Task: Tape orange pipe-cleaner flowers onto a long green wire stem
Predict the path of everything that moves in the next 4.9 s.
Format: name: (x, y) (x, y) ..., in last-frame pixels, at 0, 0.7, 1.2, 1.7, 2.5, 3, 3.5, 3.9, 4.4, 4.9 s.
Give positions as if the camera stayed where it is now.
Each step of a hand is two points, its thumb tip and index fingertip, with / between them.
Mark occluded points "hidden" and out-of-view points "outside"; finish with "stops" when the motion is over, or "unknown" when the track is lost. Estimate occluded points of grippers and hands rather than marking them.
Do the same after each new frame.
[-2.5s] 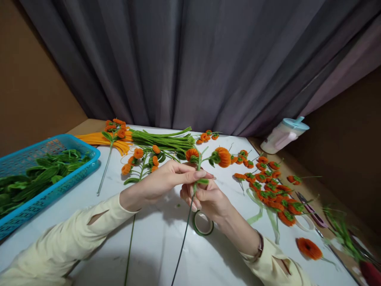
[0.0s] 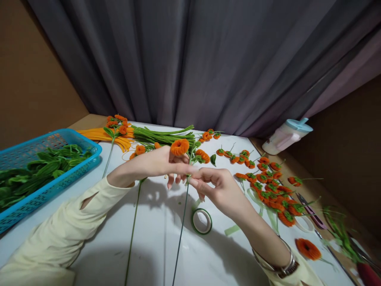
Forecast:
long green wire stem with orange flowers: (188, 181) (189, 179) (188, 179) (189, 181) (194, 181) (194, 180) (193, 181) (194, 181) (196, 181) (195, 178)
left hand: (195, 173)/(187, 177) (198, 168)/(186, 175) (197, 169)/(186, 177) (198, 173)/(187, 182) (204, 172)/(190, 184) (205, 171)/(191, 177) (199, 172)/(185, 176) (203, 170)/(193, 181) stops
right hand: (189, 179)/(191, 190) (190, 178)/(191, 188) (189, 178)/(192, 189) (193, 180)/(193, 190) (194, 184)/(195, 189) (194, 182)/(196, 189) (194, 181)/(195, 187) (196, 180)/(191, 189) (195, 185)/(197, 188) (191, 178)/(192, 183)

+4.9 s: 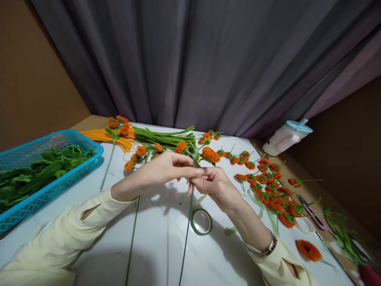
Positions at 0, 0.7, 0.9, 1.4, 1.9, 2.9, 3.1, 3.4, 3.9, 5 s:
left hand: (204, 172)/(190, 181) (197, 169)/(187, 180) (190, 163)/(182, 178) (143, 142)/(142, 143) (141, 150)/(147, 149) (196, 169)/(191, 174) (195, 169)/(189, 177) (196, 172)/(190, 179) (206, 174)/(199, 183) (197, 166)/(195, 174)
right hand: (190, 180)/(191, 185) (188, 181)/(186, 184) (187, 180)/(187, 185) (186, 178)/(186, 183) (186, 178)/(187, 184) (186, 178)/(186, 186) (186, 179)/(187, 188) (187, 182)/(188, 188) (194, 189)/(195, 200) (189, 175)/(184, 183)

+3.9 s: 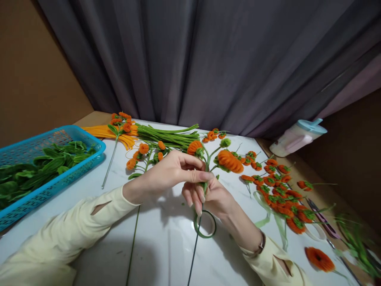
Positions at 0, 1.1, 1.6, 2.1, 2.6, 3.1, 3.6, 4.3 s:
long green wire stem with orange flowers: (205, 188) (196, 178) (195, 179) (196, 180) (195, 180) (195, 180) (200, 184) (196, 181)
left hand: (215, 176)/(206, 184) (204, 166)/(201, 174) (206, 167)/(201, 175) (206, 168)/(200, 181) (208, 168)/(201, 179) (204, 167)/(201, 177) (209, 174)/(196, 184) (209, 167)/(206, 176)
right hand: (201, 192)/(201, 202) (194, 176)/(189, 184) (194, 176)/(188, 186) (192, 179)/(189, 188) (192, 177)/(189, 188) (192, 176)/(187, 190) (196, 190)/(195, 203) (191, 181)/(191, 193)

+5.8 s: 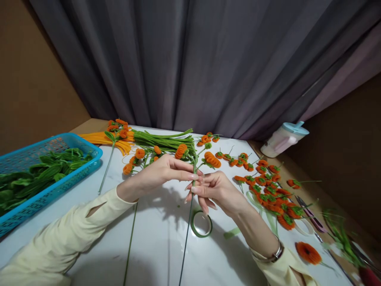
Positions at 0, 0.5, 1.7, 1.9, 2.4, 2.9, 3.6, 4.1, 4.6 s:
left hand: (197, 177)/(202, 184) (197, 178)/(192, 192) (205, 182)/(206, 187) (204, 182)/(205, 184) (200, 176)/(196, 174) (196, 180)/(187, 181) (200, 176)/(192, 187) (199, 177)/(193, 186) (195, 180)/(192, 187)
right hand: (190, 189)/(187, 193) (189, 190)/(190, 197) (190, 192)/(191, 199) (189, 191)/(191, 200) (190, 189)/(188, 195) (187, 186)/(184, 196) (185, 187)/(182, 197) (186, 191)/(185, 202) (189, 189)/(187, 201)

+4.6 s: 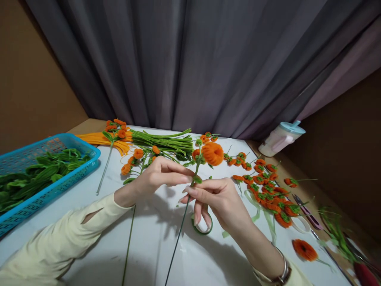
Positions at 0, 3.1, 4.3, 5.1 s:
orange pipe-cleaner flower: hidden (293, 143) (224, 165) (206, 170)
left hand: (193, 179)/(190, 187) (198, 178)/(195, 197) (200, 182)/(189, 194) (200, 183)/(179, 192)
right hand: (187, 189)/(184, 201) (281, 149)/(282, 140) (226, 170)/(219, 160) (212, 173)/(203, 170)

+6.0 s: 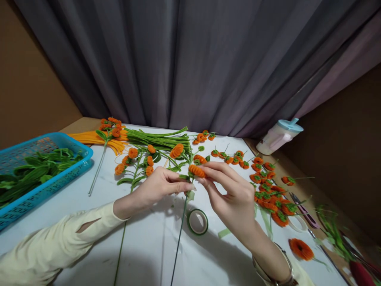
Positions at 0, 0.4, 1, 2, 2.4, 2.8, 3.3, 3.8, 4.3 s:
long green wire stem with orange flowers: (188, 189) (187, 189) (185, 189) (186, 192) (184, 194) (182, 196) (186, 196) stops
orange pipe-cleaner flower: (197, 171) (195, 174) (196, 171) (196, 173) (192, 176) (191, 179) (192, 179) (194, 175) (195, 176)
left hand: (194, 186)/(174, 194) (192, 188)/(185, 195) (193, 184)/(193, 189) (192, 189)/(189, 192) (189, 189)/(185, 193) (188, 192)/(184, 202) (191, 190)/(188, 196) (193, 186)/(195, 186) (192, 185)/(200, 182)
right hand: (207, 175)/(196, 174) (204, 181)/(196, 173) (183, 202)/(193, 195) (185, 195)/(191, 212) (182, 198)/(187, 213) (185, 205)/(184, 216) (182, 203)/(180, 215) (185, 198)/(188, 210) (185, 197)/(188, 206)

